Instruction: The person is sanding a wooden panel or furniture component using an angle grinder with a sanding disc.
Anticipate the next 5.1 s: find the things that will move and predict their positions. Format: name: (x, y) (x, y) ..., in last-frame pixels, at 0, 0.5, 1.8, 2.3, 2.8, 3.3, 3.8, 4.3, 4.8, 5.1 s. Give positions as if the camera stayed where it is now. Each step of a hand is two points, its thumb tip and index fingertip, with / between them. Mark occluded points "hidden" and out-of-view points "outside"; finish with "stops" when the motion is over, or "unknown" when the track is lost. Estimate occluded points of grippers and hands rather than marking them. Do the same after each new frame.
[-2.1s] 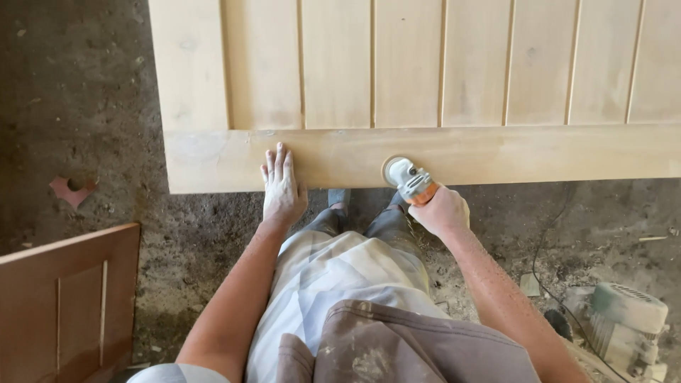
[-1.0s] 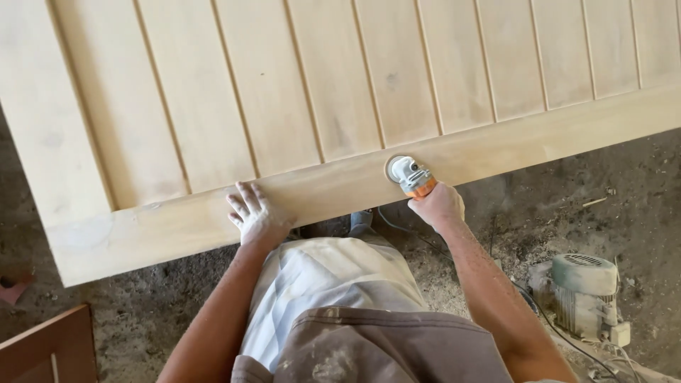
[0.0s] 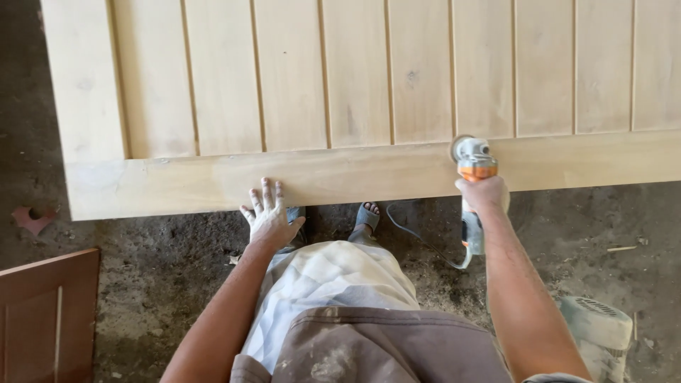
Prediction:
orange and silver angle grinder: (478, 173) (326, 169) (443, 185) (348, 200) (464, 197) (502, 197) (344, 215) (414, 221) (516, 212) (499, 212)
left hand: (304, 220)/(277, 182) (270, 203)/(237, 179) (299, 208)/(277, 175) (264, 202)/(237, 176) (271, 196)/(239, 178) (279, 205)/(251, 185) (260, 207)/(239, 181) (303, 208)/(267, 171) (316, 208)/(283, 171) (315, 208)/(283, 171)
right hand: (459, 185)/(474, 187) (326, 185)/(336, 180) (425, 199)/(441, 198) (346, 212)/(362, 206) (448, 212)/(465, 207) (481, 209)/(500, 210) (344, 229)/(357, 220) (404, 234)/(420, 225) (496, 223)/(516, 224) (478, 224)/(497, 223)

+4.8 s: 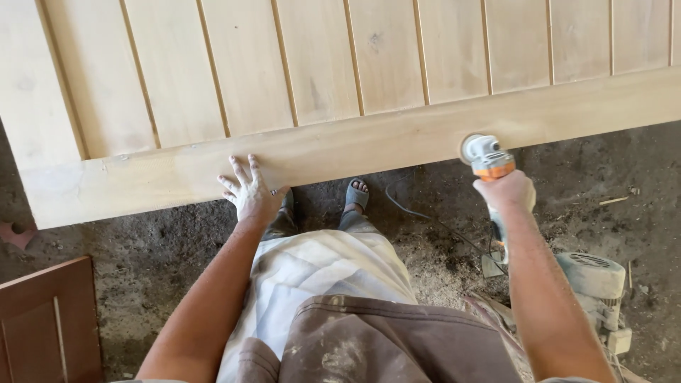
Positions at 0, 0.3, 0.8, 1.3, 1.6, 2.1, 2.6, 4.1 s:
orange and silver angle grinder: (495, 171) (477, 173) (372, 160) (478, 154) (434, 147) (344, 151) (467, 134) (181, 184)
left hand: (289, 189)/(249, 155) (288, 190)/(249, 155) (284, 194)/(250, 157) (285, 197)/(249, 158) (284, 199)/(250, 158) (281, 193)/(248, 154) (282, 185)/(244, 150) (69, 210)/(28, 188)
right hand: (475, 185)/(495, 184) (457, 188)/(476, 185) (369, 175)/(381, 167) (457, 165)/(479, 165) (419, 164)/(436, 161) (345, 167)/(357, 163) (450, 153)/(466, 147) (165, 201)/(198, 181)

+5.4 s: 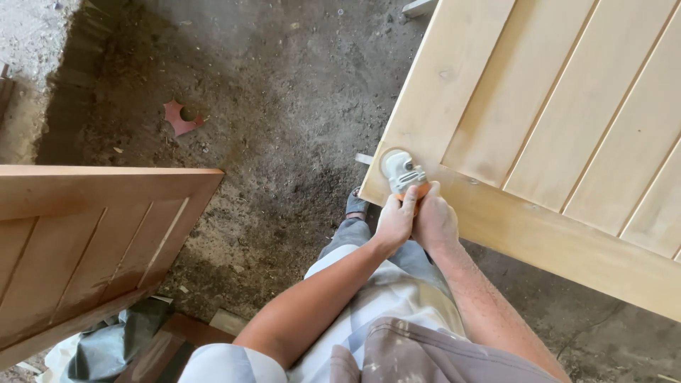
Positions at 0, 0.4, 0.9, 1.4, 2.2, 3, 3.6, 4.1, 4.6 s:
orange and silver angle grinder: (413, 188) (403, 208) (407, 212) (399, 224) (469, 271) (449, 246) (392, 218) (433, 228) (422, 208)
left hand: (415, 187)/(414, 202) (406, 208)/(411, 215) (407, 216)/(407, 225) (400, 229)/(400, 228) (467, 272)/(464, 270) (464, 254)/(453, 249) (400, 220)/(396, 215) (443, 232)/(434, 230) (428, 213)/(417, 211)
right hand: (406, 204)/(430, 196) (404, 216)/(422, 206) (398, 221)/(419, 214) (405, 234)/(421, 229) (462, 282)/(485, 281) (441, 256)/(461, 250) (396, 229)/(412, 222) (422, 236)/(447, 232) (414, 217)/(434, 211)

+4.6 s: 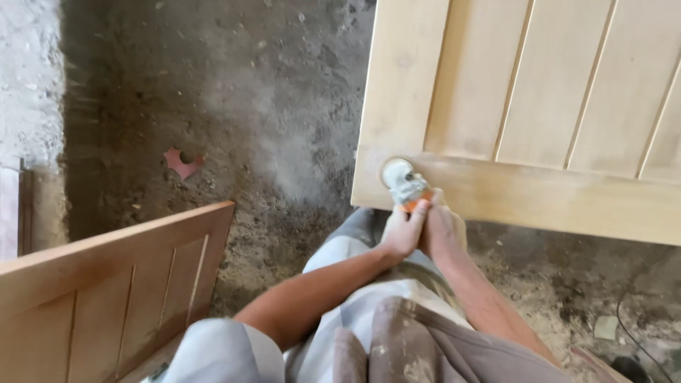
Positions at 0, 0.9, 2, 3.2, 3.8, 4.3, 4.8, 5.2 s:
orange and silver angle grinder: (415, 198) (390, 188) (511, 198) (434, 188) (395, 194) (448, 203) (514, 217) (496, 220)
left hand: (422, 202)/(413, 200) (398, 190)/(398, 185) (522, 201)/(515, 199) (446, 188)/(443, 188) (403, 196)/(404, 194) (459, 204)/(456, 203) (535, 221)/(520, 223) (514, 225)/(493, 226)
right hand: (408, 210)/(427, 198) (396, 200)/(410, 190) (505, 214)/(528, 206) (432, 202)/(451, 190) (402, 202)/(414, 195) (447, 212)/(466, 206) (499, 231)/(528, 224) (476, 231)/(508, 225)

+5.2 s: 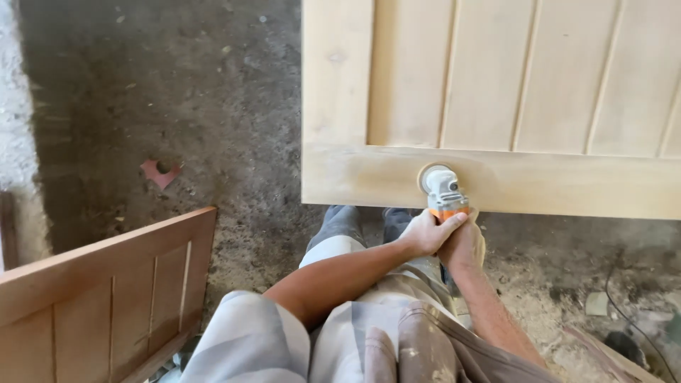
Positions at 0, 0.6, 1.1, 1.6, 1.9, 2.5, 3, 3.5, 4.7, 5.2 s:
orange and silver angle grinder: (449, 210) (338, 200) (409, 213) (480, 233) (408, 224) (366, 199) (480, 224) (346, 190) (449, 207) (457, 237)
left hand: (462, 214)/(448, 216) (347, 202)/(355, 196) (419, 216)/(417, 214) (496, 240)/(475, 247) (419, 231)/(412, 241) (375, 204)/(376, 210) (495, 233)/(463, 241) (353, 191)/(356, 201) (338, 180)/(322, 142) (356, 178)/(326, 141)
right hand: (431, 222)/(463, 213) (347, 210)/(359, 199) (401, 228)/(425, 217) (457, 241)/(489, 240) (396, 238)/(422, 231) (364, 220)/(384, 205) (455, 235)/(485, 234) (347, 208)/(366, 193) (430, 214)/(463, 214) (440, 245)/(467, 241)

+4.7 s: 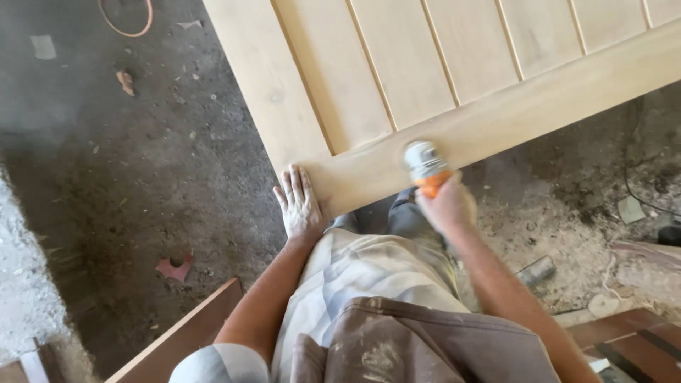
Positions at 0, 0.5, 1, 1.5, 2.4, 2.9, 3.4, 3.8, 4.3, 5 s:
orange and silver angle grinder: (433, 180) (453, 203) (480, 127) (412, 181) (525, 152) (607, 117) (462, 146) (332, 162) (325, 160) (335, 108)
left hand: (327, 199)/(299, 172) (341, 190)/(302, 169) (339, 205)/(322, 182) (326, 187)/(296, 173) (438, 164)/(415, 130) (356, 183)/(315, 175) (299, 224)/(273, 236) (317, 268)/(301, 285) (329, 275)/(317, 294) (327, 238)/(298, 253)
right hand: (420, 193)/(448, 180) (441, 216)/(463, 202) (463, 144)/(485, 137) (413, 194)/(423, 168) (523, 166)/(543, 148) (584, 130)/(623, 119) (458, 162)/(470, 143) (347, 178)/(338, 149) (336, 176)/(328, 151) (342, 135)/(343, 104)

